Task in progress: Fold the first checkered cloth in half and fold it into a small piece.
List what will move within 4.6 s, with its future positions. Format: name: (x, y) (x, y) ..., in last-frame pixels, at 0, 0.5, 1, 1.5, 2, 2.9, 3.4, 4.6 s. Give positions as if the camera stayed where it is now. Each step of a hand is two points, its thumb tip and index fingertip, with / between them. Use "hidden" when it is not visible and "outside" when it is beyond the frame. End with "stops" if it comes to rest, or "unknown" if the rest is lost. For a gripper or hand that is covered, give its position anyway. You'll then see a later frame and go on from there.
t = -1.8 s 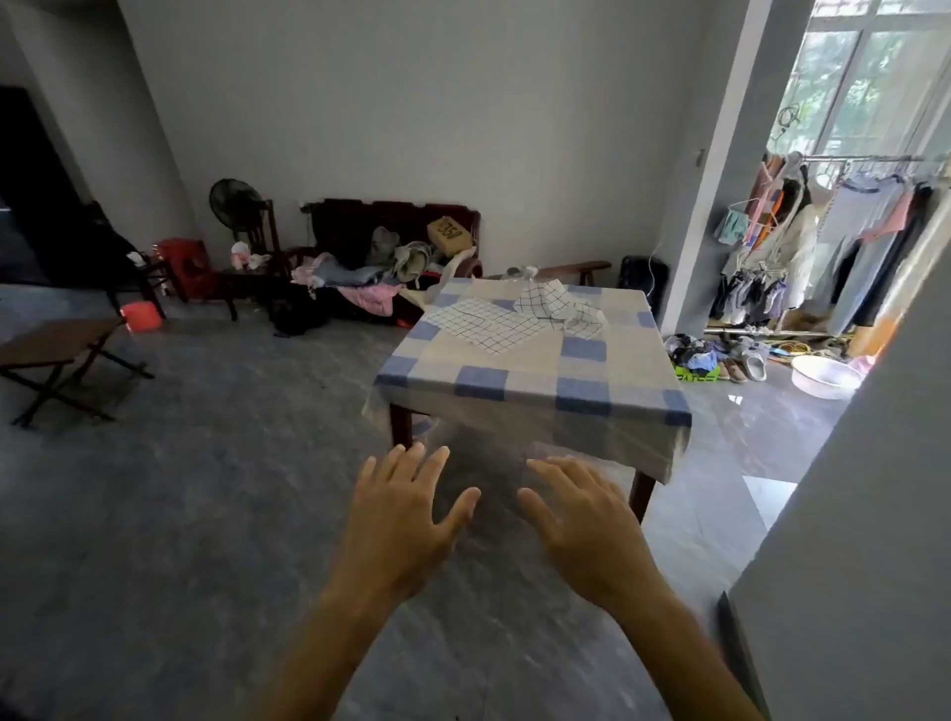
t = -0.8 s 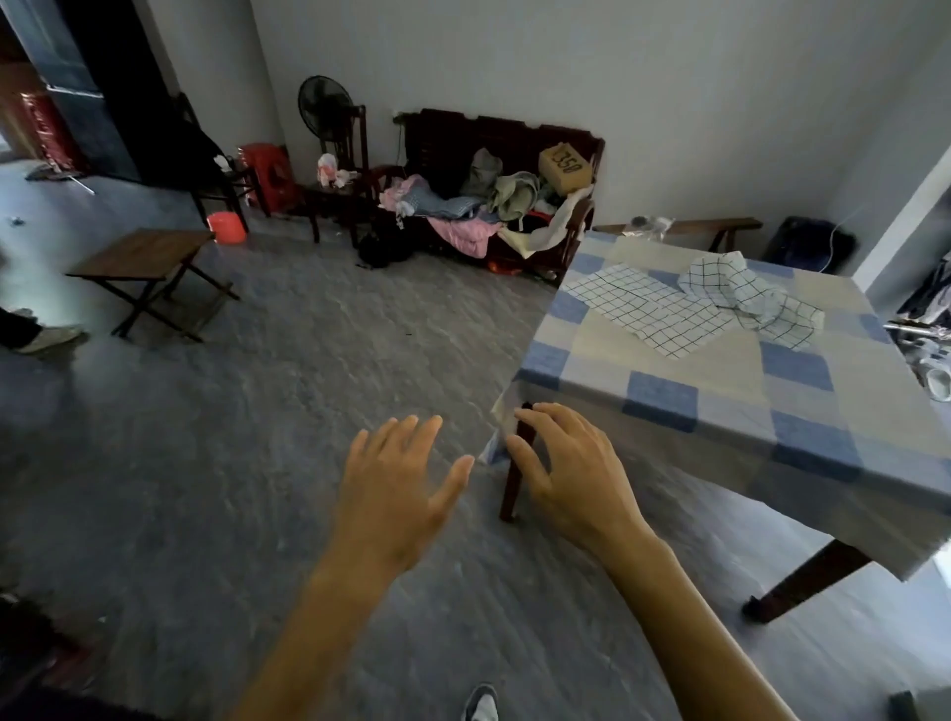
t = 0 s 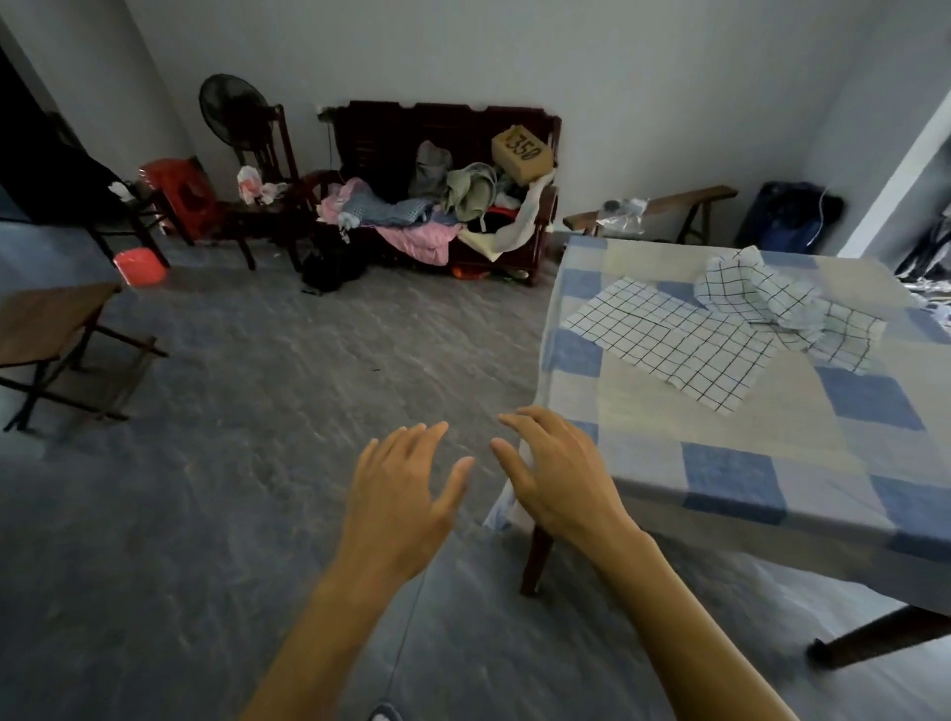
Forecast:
left hand: (466, 458)/(445, 423) (368, 318)/(370, 307) (443, 267)/(442, 264) (479, 214)/(484, 216) (503, 196)/(516, 192) (590, 226)/(609, 225) (596, 246)/(615, 250) (582, 305)/(592, 306)
right hand: (492, 439)/(499, 411) (415, 322)/(432, 313) (465, 266)/(479, 265) (498, 222)/(510, 227) (515, 200)/(530, 210) (600, 239)/(611, 249) (587, 270)/(592, 280) (580, 311)/(577, 315)

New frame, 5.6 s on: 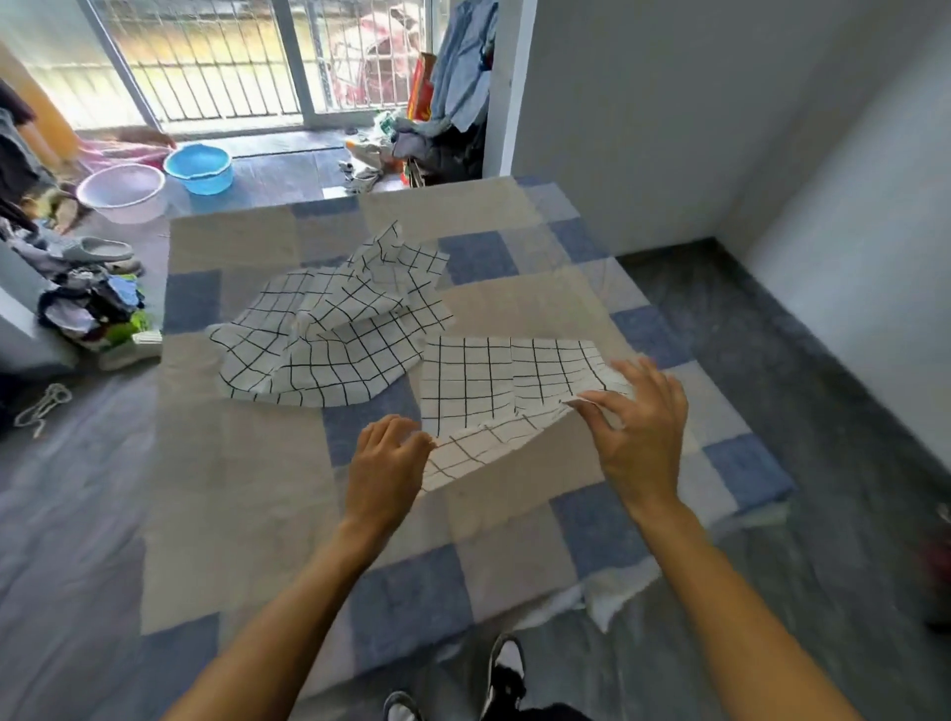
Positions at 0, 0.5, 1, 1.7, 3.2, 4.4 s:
white checkered cloth: (508, 404) (505, 361) (484, 324) (441, 338) (435, 441) (434, 479)
left hand: (430, 449)/(424, 447) (368, 336)/(374, 327) (285, 194)/(287, 178) (127, 71)/(124, 64) (339, 384)/(336, 381) (348, 499)/(345, 484)
right hand: (573, 396)/(580, 396) (644, 295)/(643, 303) (712, 185)/(694, 203) (728, 109)/(720, 139) (538, 374)/(539, 375) (513, 493)/(522, 482)

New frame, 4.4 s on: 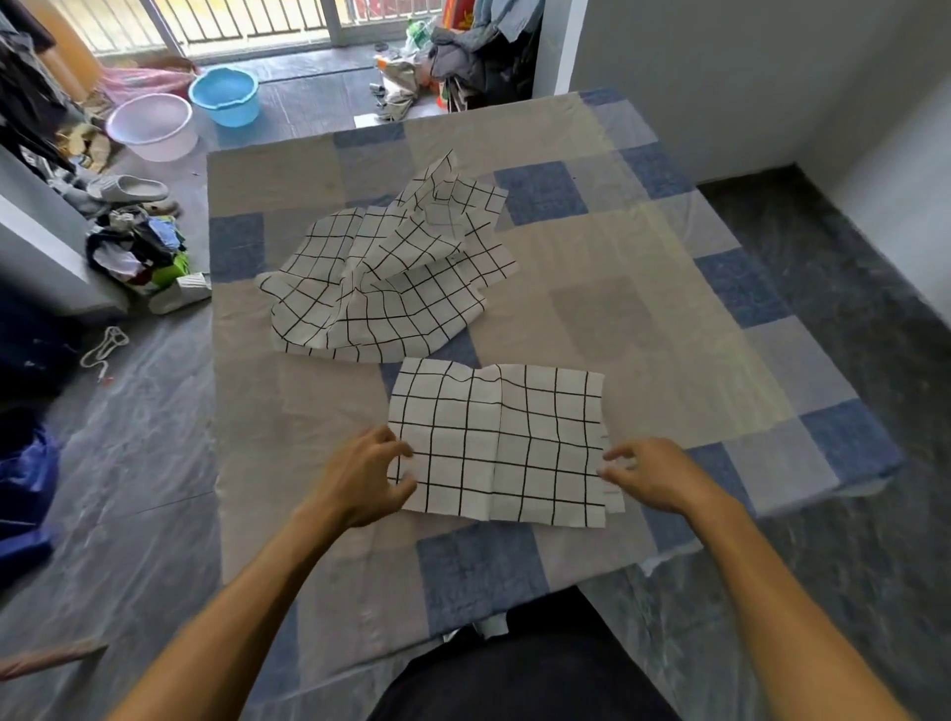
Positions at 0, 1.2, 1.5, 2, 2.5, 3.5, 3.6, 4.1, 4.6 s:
white checkered cloth: (499, 443) (499, 443) (499, 443) (501, 445) (505, 439) (501, 423) stops
left hand: (420, 469)/(414, 450) (452, 408)/(433, 371) (455, 384)/(461, 361) (456, 377)/(460, 374) (441, 377)/(452, 361) (469, 359)/(470, 359) (467, 357)/(466, 358) (472, 357)/(472, 352) (446, 357)/(446, 355)
right hand: (597, 466)/(603, 453) (532, 401)/(542, 369) (534, 380)/(528, 368) (522, 374)/(525, 372) (533, 362)/(537, 368) (512, 354)/(514, 357) (524, 355)/(527, 359) (491, 351)/(493, 352) (528, 361)/(531, 364)

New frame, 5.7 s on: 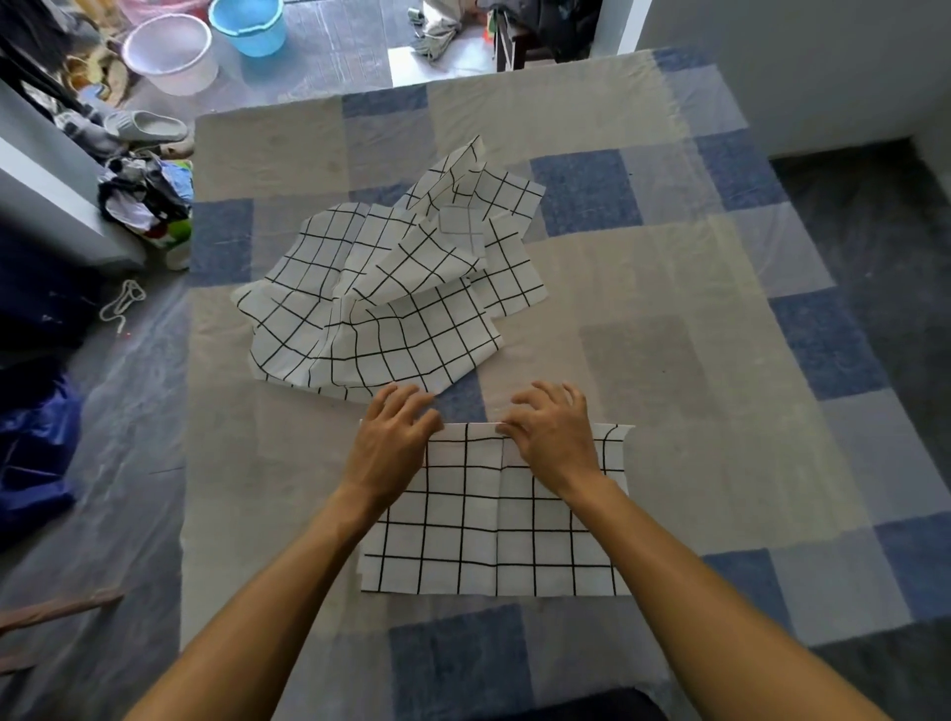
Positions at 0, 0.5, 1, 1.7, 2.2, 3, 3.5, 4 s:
white checkered cloth: (496, 510) (489, 506) (491, 504) (473, 485) (427, 437) (518, 467) (552, 433) (542, 407)
left hand: (431, 428)/(435, 420) (494, 426)/(495, 407) (495, 423)/(499, 415) (456, 405)/(456, 399) (476, 346)/(481, 341) (541, 358)/(534, 352) (557, 379)/(557, 345) (493, 349)/(497, 337)
right hand: (500, 431)/(505, 427) (508, 422)/(511, 421) (563, 419)/(565, 406) (495, 401)/(502, 400) (529, 342)/(556, 338) (542, 382)/(545, 360) (562, 364)/(571, 341) (603, 377)/(612, 371)

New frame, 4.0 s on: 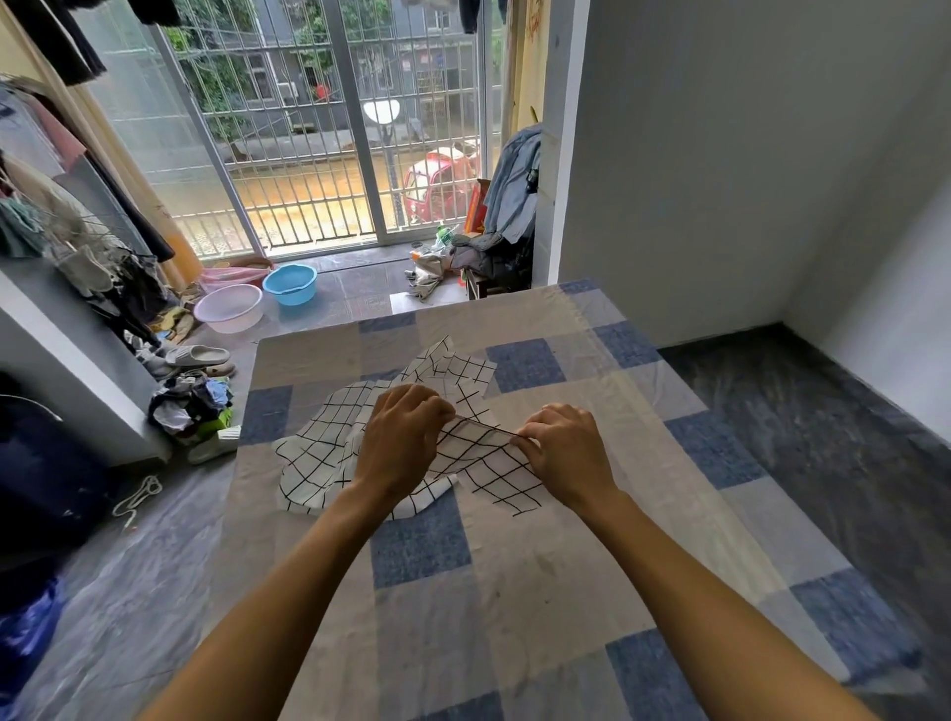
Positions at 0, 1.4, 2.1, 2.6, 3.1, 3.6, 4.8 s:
white checkered cloth: (478, 458) (471, 487) (470, 508) (460, 482) (456, 469) stops
left hand: (445, 420)/(446, 412) (460, 459)/(451, 456) (453, 471)/(458, 478) (443, 446)/(451, 447) (413, 432)/(422, 436) (409, 436)/(413, 434) (428, 436)/(422, 435)
right hand: (514, 440)/(521, 439) (496, 449)/(501, 447) (492, 464)/(506, 467) (483, 443)/(495, 445) (509, 446)/(527, 433) (506, 417)/(502, 425) (494, 476)/(507, 441)

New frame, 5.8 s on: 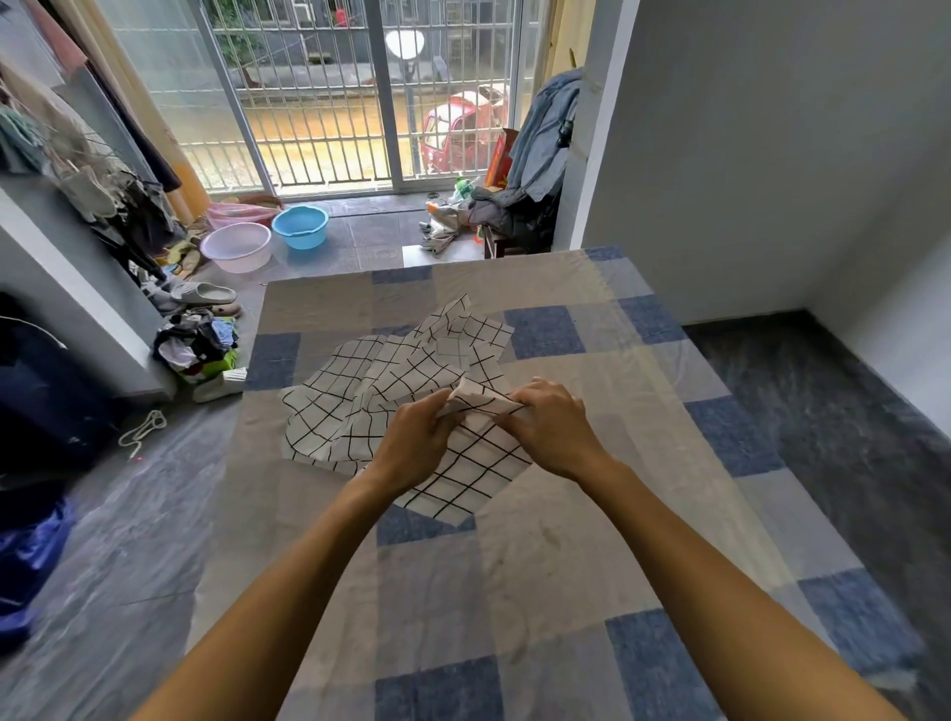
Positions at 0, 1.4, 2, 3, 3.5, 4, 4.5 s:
white checkered cloth: (471, 453) (458, 453) (471, 443) (462, 430) (458, 448) (463, 446) (467, 449)
left hand: (461, 408)/(466, 411) (457, 389)/(462, 389) (440, 420)/(446, 422) (423, 394)/(435, 387) (430, 400)/(448, 395) (431, 404)/(452, 388) (460, 415)/(462, 412)
right hand: (490, 410)/(504, 406) (465, 382)/(464, 384) (490, 350)/(485, 355) (500, 402)/(500, 397) (482, 406)/(480, 383) (483, 410)/(482, 407) (464, 415)/(466, 408)

